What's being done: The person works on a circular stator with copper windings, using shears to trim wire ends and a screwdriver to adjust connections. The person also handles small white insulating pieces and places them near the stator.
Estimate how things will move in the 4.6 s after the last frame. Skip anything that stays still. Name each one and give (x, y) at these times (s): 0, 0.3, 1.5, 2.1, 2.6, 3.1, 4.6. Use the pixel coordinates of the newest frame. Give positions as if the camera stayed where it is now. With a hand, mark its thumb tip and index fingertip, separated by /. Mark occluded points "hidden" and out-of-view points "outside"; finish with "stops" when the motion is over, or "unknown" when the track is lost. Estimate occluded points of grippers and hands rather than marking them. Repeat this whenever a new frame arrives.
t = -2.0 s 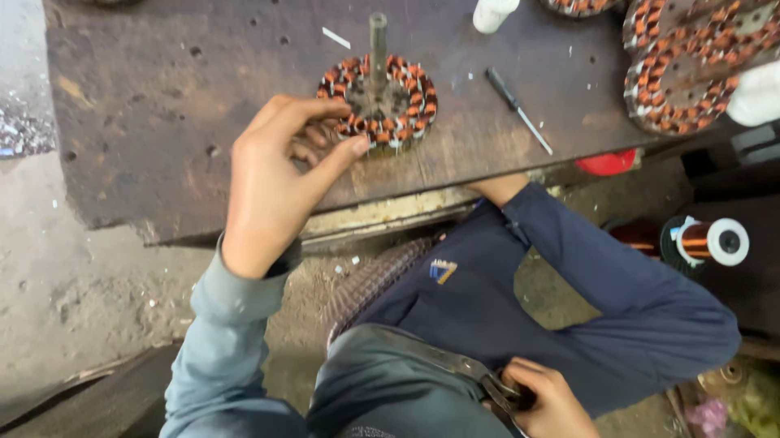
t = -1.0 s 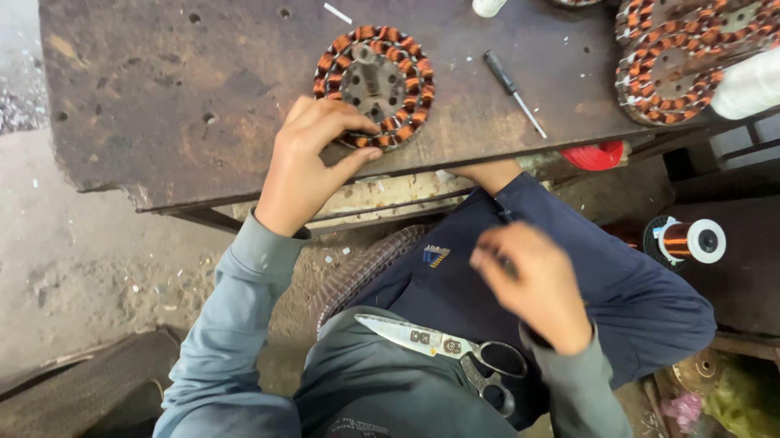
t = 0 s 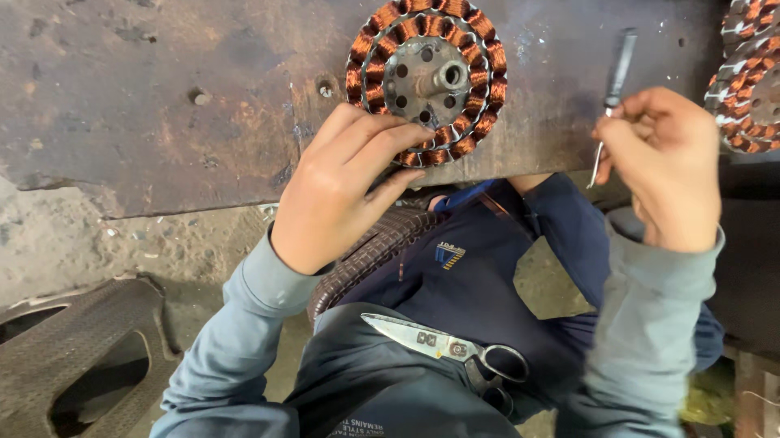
copper-wound stator with shaft: (427, 80) (427, 89) (426, 92) (433, 93) stops
black-handled screwdriver: (611, 106) (572, 167) (549, 253) (500, 211) (424, 229) (439, 246) hidden
left hand: (417, 176)/(423, 131) (414, 177)/(421, 132) (415, 180)/(424, 142) (414, 184)/(428, 146) (415, 183)/(433, 152) (417, 184)/(437, 155) (419, 184)/(426, 129)
right hand: (606, 127)/(611, 123) (552, 167)/(557, 158) (509, 208)/(515, 213) (471, 191)/(484, 189) (426, 209)/(430, 211) (431, 205)/(439, 209) (429, 201)/(433, 190)

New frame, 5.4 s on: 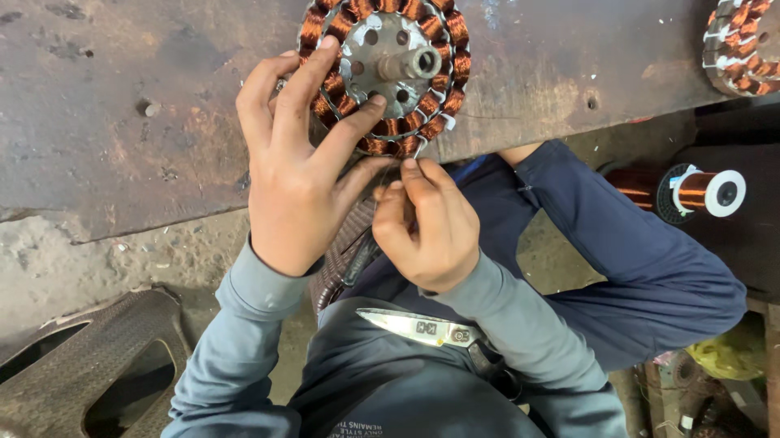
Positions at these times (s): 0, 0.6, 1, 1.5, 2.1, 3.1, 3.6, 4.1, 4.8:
black-handled screwdriver: (375, 231) (554, 154) (493, 93) (500, 84) stops
small white insulating paper square: (448, 122) (448, 122) (448, 122) (447, 120) hidden (506, 239) (494, 181) (483, 129) (486, 123)
left hand: (381, 162)/(374, 107) (422, 174)/(411, 144) (415, 174)/(413, 162) (412, 184)/(415, 163) (485, 307)/(523, 288) (508, 263)/(503, 255) (465, 222)/(457, 232) (405, 181)/(404, 156) (422, 169)/(425, 159)
right hand: (387, 178)/(395, 188) (531, 180)/(539, 177) (502, 109)/(519, 107) (460, 135)/(473, 139) (512, 258)/(522, 224) (516, 255)/(532, 241) (486, 230)/(516, 206) (495, 150)/(504, 134) (501, 153)/(509, 136)

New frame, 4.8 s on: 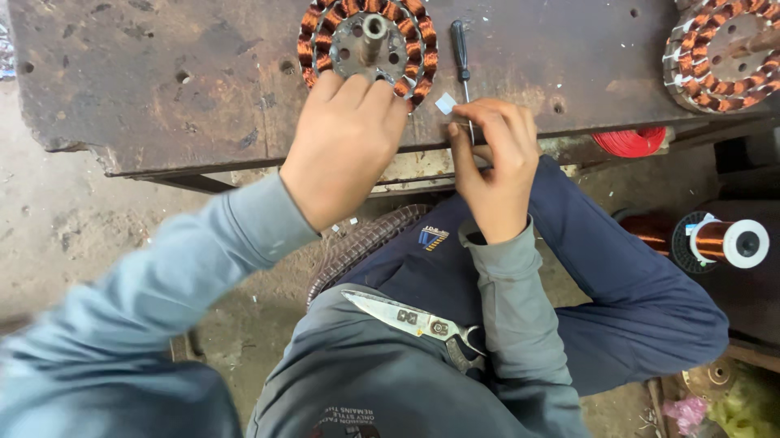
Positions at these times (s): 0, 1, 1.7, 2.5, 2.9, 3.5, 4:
small white insulating paper square: hidden (406, 146) (417, 203) (408, 186) (403, 189) (402, 190) hidden
left hand: (389, 134)/(389, 123) (399, 151)/(389, 138) (411, 222)/(406, 196) (395, 217)/(387, 185) (389, 210)/(386, 189) (386, 206)/(381, 185) (388, 196)/(386, 184)
right hand: (458, 128)/(461, 110) (407, 158)/(413, 135) (431, 199)/(423, 181) (420, 201)/(418, 168) (414, 211)/(411, 173) (413, 203)/(417, 192) (410, 196)/(432, 192)

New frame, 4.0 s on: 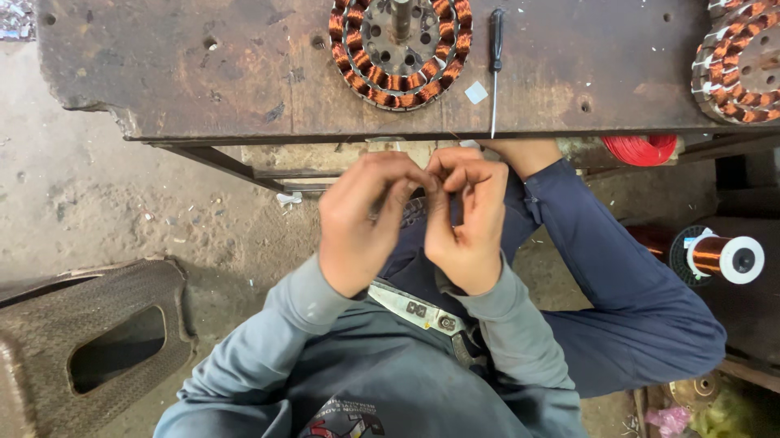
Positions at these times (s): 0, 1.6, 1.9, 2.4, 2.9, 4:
thin white insulating sleeve: hidden hidden hidden hidden (529, 218) (550, 139)
right hand: (428, 184)/(452, 180) (542, 118)/(551, 100) (548, 120)/(556, 106) (552, 120)/(559, 107) (513, 217)/(536, 199) (547, 142)/(565, 129)

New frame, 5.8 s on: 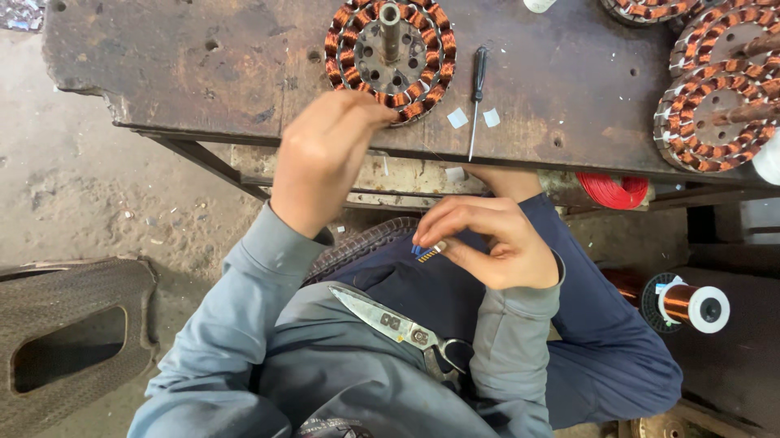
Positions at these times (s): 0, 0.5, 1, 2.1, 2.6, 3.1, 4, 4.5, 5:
thin white insulating sleeve: (440, 247) (442, 252) (473, 233) (471, 204) (462, 204) (467, 206) (461, 206) (468, 203) (458, 205)
left hand: (371, 122)/(379, 111) (321, 150)/(304, 138) (425, 215)/(426, 197) (423, 200)/(416, 185) stops
right hand: (445, 247)/(430, 241) (452, 251)/(435, 246) (469, 229)/(460, 223) (467, 209)/(489, 194) (458, 211)/(477, 194) (463, 212)/(482, 195) (459, 213)/(474, 198) (464, 209)/(481, 196) (456, 211)/(472, 196)

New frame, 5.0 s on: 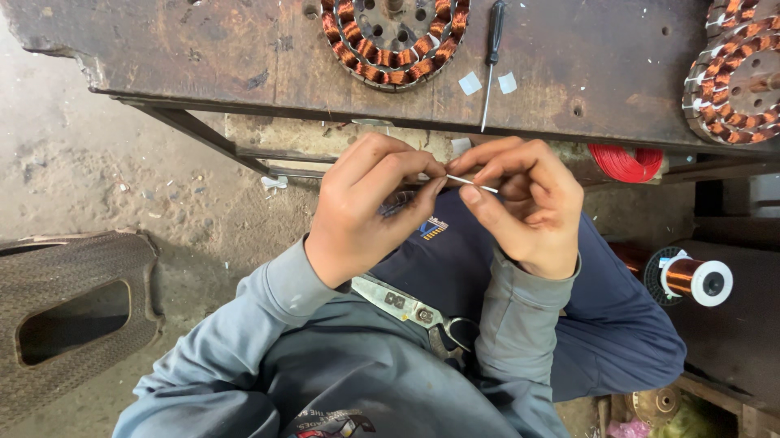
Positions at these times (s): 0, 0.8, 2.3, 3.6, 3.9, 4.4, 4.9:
thin white insulating sleeve: (472, 184) (454, 175) (520, 168) (471, 171) (449, 164) (428, 133) (421, 110)
left hand: (437, 184)/(432, 165) (427, 187)/(452, 135) (439, 173)/(439, 154) (435, 177)/(448, 148) (425, 164)/(434, 148) (422, 181)/(439, 155) (407, 136)/(401, 87)
right hand: (469, 190)/(488, 175) (455, 183)/(487, 175) (493, 173)/(548, 184) (463, 171)/(517, 162) (463, 171)/(486, 159) (455, 207)/(472, 204) (537, 134)/(541, 125)

